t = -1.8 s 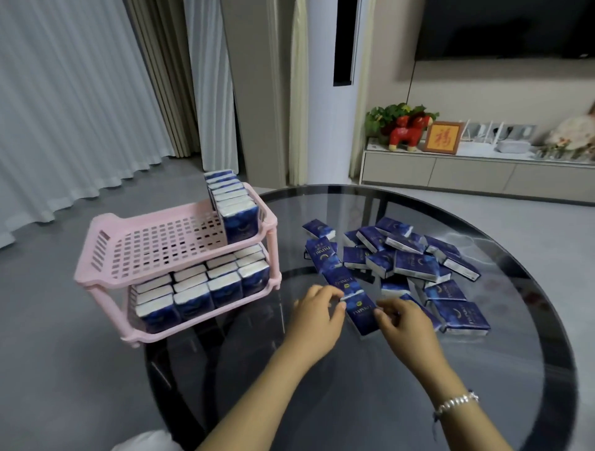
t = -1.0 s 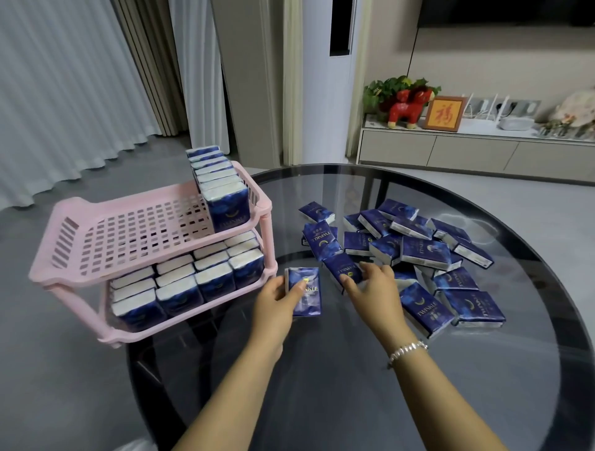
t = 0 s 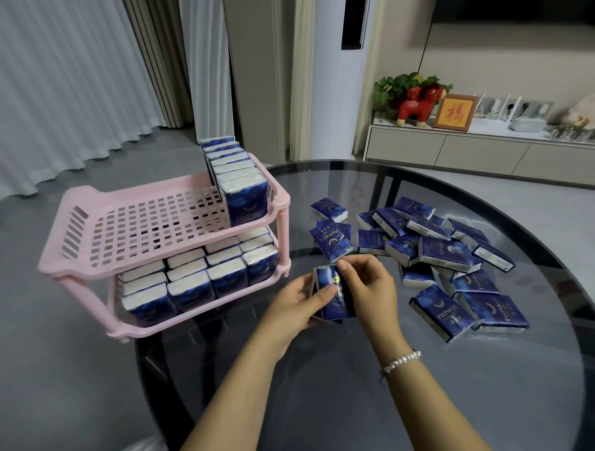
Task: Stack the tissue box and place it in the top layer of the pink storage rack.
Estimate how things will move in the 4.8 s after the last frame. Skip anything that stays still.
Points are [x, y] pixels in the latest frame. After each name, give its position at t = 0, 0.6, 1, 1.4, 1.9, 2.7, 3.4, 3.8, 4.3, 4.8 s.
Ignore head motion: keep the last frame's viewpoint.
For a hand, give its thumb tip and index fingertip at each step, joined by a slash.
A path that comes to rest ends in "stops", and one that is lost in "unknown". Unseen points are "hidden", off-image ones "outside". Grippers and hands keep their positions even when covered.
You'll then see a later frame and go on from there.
blue tissue pack: [323, 296] hidden hidden hidden hidden hidden hidden hidden hidden [320, 320]
blue tissue pack: [337, 292] [315, 277] [310, 276] [319, 282] [326, 307] [352, 341] hidden hidden hidden [323, 339]
blue tissue pack: [332, 240] [332, 239] [332, 236] [358, 242] [333, 272] [349, 300] [344, 308] [335, 308] [329, 325] [323, 342]
blue tissue pack: [443, 312] [443, 312] [443, 312] [443, 312] [443, 312] [433, 305] [423, 318] [381, 321] [358, 354] [337, 389]
left hand: [333, 286]/[332, 274] [313, 273]/[307, 264] [308, 270]/[301, 261] [311, 268]/[307, 261] [305, 274]/[322, 273] [350, 301]/[354, 288] [357, 315]/[330, 280] [342, 309]/[316, 278] [354, 364]/[331, 297] [320, 405]/[286, 305]
right hand: [339, 261]/[340, 261] [340, 239]/[352, 237] [328, 244]/[349, 249] [375, 229]/[380, 223] [346, 246]/[339, 242] [435, 304]/[444, 291] [420, 316]/[431, 312] [381, 321]/[367, 314] [351, 381]/[331, 311] [344, 408]/[333, 297]

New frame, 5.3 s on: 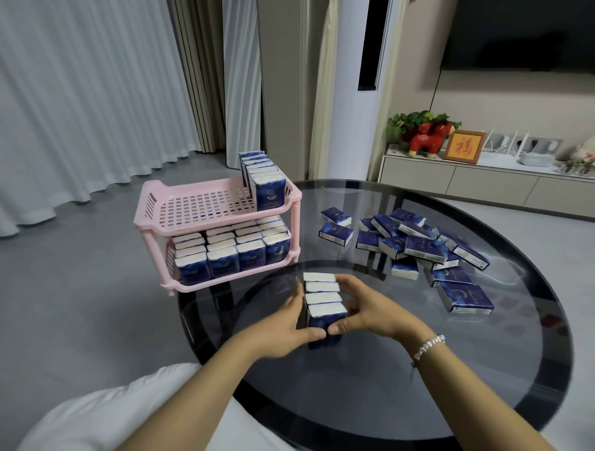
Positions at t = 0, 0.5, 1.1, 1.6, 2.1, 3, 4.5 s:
blue tissue pack: [319, 278] [284, 217] [219, 140] [225, 158] stops
blue tissue pack: [322, 287] [289, 224] [222, 144] [228, 162] [231, 163] hidden [229, 163]
blue tissue pack: [324, 299] [292, 233] [224, 150] [230, 167] [233, 168] hidden [232, 168]
blue tissue pack: [326, 324] [294, 262] [226, 172] [233, 184] [235, 186] hidden [235, 188]
left hand: [327, 330]/[305, 273] [295, 274]/[276, 221] [222, 182]/[209, 144] [230, 195]/[216, 163] [235, 192]/[214, 149] [255, 162]/[262, 151] [375, 210]/[370, 218]
right hand: [329, 333]/[323, 279] [301, 267]/[292, 212] [232, 176]/[228, 136] [234, 186]/[230, 147] [233, 178]/[229, 151] [270, 166]/[265, 159] [384, 218]/[388, 214]

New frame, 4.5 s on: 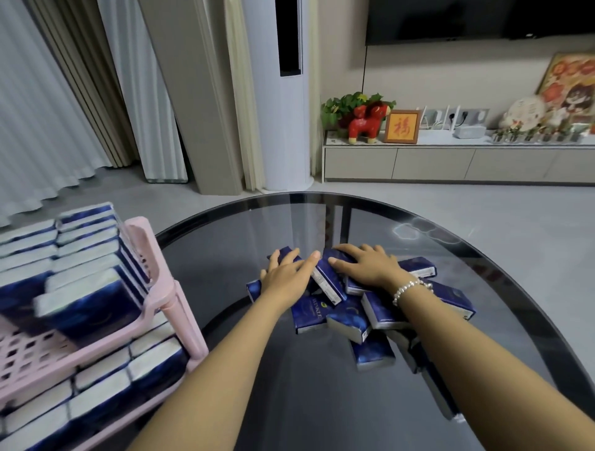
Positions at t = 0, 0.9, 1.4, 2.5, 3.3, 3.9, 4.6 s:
blue tissue pack: [327, 281] [281, 410] [207, 433] outside hidden hidden outside
blue tissue pack: hidden [292, 351] [277, 351] outside outside outside outside
left hand: [316, 252]/[313, 256] [275, 387]/[262, 368] [195, 418]/[182, 406] outside outside outside/[58, 438] outside
right hand: [330, 259]/[335, 246] [283, 361]/[298, 327] [274, 350]/[284, 325] outside outside/[188, 410] outside/[107, 436] outside/[135, 437]

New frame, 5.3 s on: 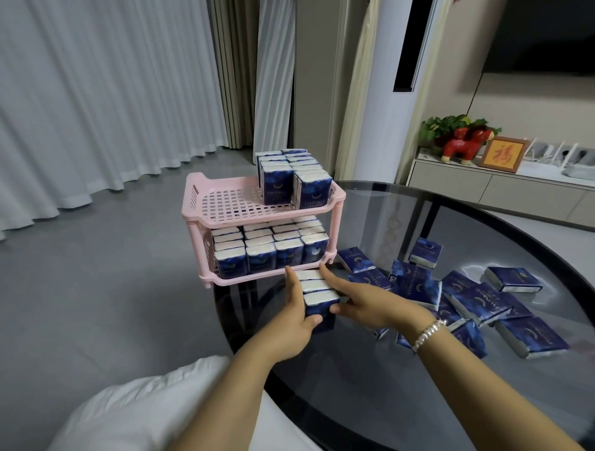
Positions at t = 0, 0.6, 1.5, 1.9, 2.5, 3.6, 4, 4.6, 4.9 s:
blue tissue pack: [310, 275] [312, 260] [274, 159] [277, 167] [280, 168] stops
blue tissue pack: [315, 285] [317, 267] [279, 163] [281, 172] stops
blue tissue pack: [321, 310] [322, 294] [284, 188] [285, 192] stops
blue tissue pack: [372, 282] [372, 282] [372, 282] [372, 282] [372, 282] [362, 277] [329, 272] [332, 281] [343, 284]
blue tissue pack: [356, 259] [356, 259] [356, 259] [356, 259] [356, 259] [356, 259] [352, 260] [372, 258] [358, 279]
left hand: [318, 310]/[287, 261] [320, 293]/[298, 254] [282, 185]/[268, 163] [282, 196]/[277, 179] [287, 186]/[263, 167] [366, 290]/[347, 278] [327, 263]/[321, 257] [323, 258]/[331, 262] [352, 270]/[358, 267]
right hand: [330, 306]/[317, 262] [329, 286]/[316, 247] [285, 176]/[281, 151] [282, 181]/[274, 161] [294, 176]/[288, 156] [366, 254]/[377, 270] [347, 268]/[362, 271] [383, 244]/[384, 241] [360, 257]/[360, 255]

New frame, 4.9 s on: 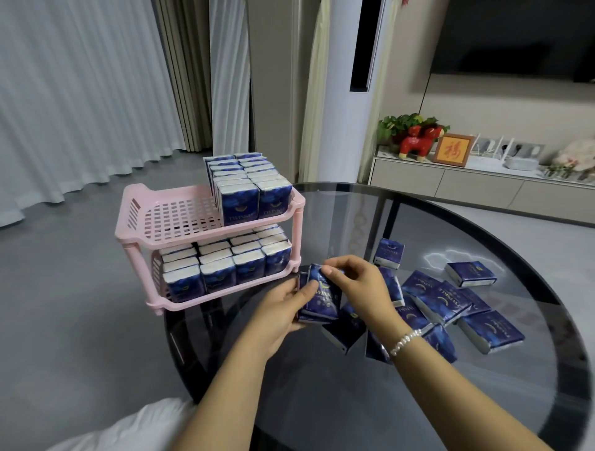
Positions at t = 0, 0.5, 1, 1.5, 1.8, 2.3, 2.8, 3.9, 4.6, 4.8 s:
blue tissue pack: [307, 299] hidden hidden hidden hidden hidden hidden [298, 293] [291, 294] [284, 281]
blue tissue pack: [322, 292] [330, 300] [322, 304] [308, 296] hidden hidden hidden [304, 301] [294, 304] [288, 289]
blue tissue pack: [377, 347] [386, 336] [382, 328] [337, 291] [318, 292] [303, 286] [306, 292] [299, 310] [297, 317] [291, 299]
blue tissue pack: [345, 332] [345, 332] [345, 332] [345, 332] [345, 332] [343, 326] [349, 307] [306, 340] [299, 346] [294, 331]
left hand: [315, 283]/[321, 278] [326, 288]/[332, 284] [313, 288]/[306, 276] [304, 283]/[291, 266] [318, 281]/[308, 263] [301, 277]/[288, 269] [302, 278]/[276, 263] [308, 351]/[277, 279] [301, 346]/[270, 284] [302, 335]/[275, 268]
right hand: [323, 267]/[323, 265] [373, 320]/[376, 303] [374, 315]/[379, 299] [343, 286]/[349, 295] [324, 287]/[330, 298] [336, 326]/[357, 301] [350, 292]/[348, 278] [309, 339]/[308, 278] [311, 340]/[300, 287] [306, 320]/[292, 273]

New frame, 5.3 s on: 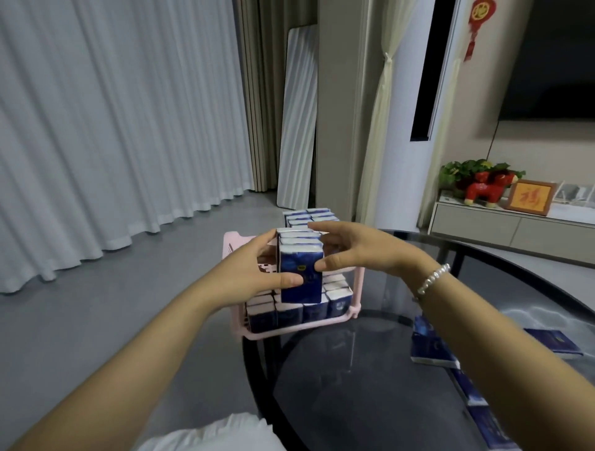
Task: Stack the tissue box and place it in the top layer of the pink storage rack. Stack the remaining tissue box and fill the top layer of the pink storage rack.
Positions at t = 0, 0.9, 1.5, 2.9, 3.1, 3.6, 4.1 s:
blue tissue pack: [294, 231] [274, 215] [272, 216] [284, 222] stops
blue tissue pack: [297, 235] [276, 221] [274, 222] [283, 226] stops
blue tissue pack: [300, 242] [277, 227] [276, 228] [284, 232] stops
blue tissue pack: [301, 273] [281, 247] [280, 248] [285, 251] stops
blue tissue pack: hidden hidden hidden [526, 437] [512, 433] [455, 373] [439, 377]
left hand: [298, 281]/[295, 235] [281, 252]/[263, 207] [279, 246]/[263, 208] [484, 410]/[463, 386] [480, 422]/[467, 397] [442, 368]/[433, 356] [428, 370]/[417, 354]
right hand: [315, 269]/[307, 225] [281, 241]/[275, 210] [279, 230]/[276, 211] [513, 433]/[523, 414] [504, 429]/[506, 415] [504, 370]/[523, 344] [507, 361]/[522, 363]

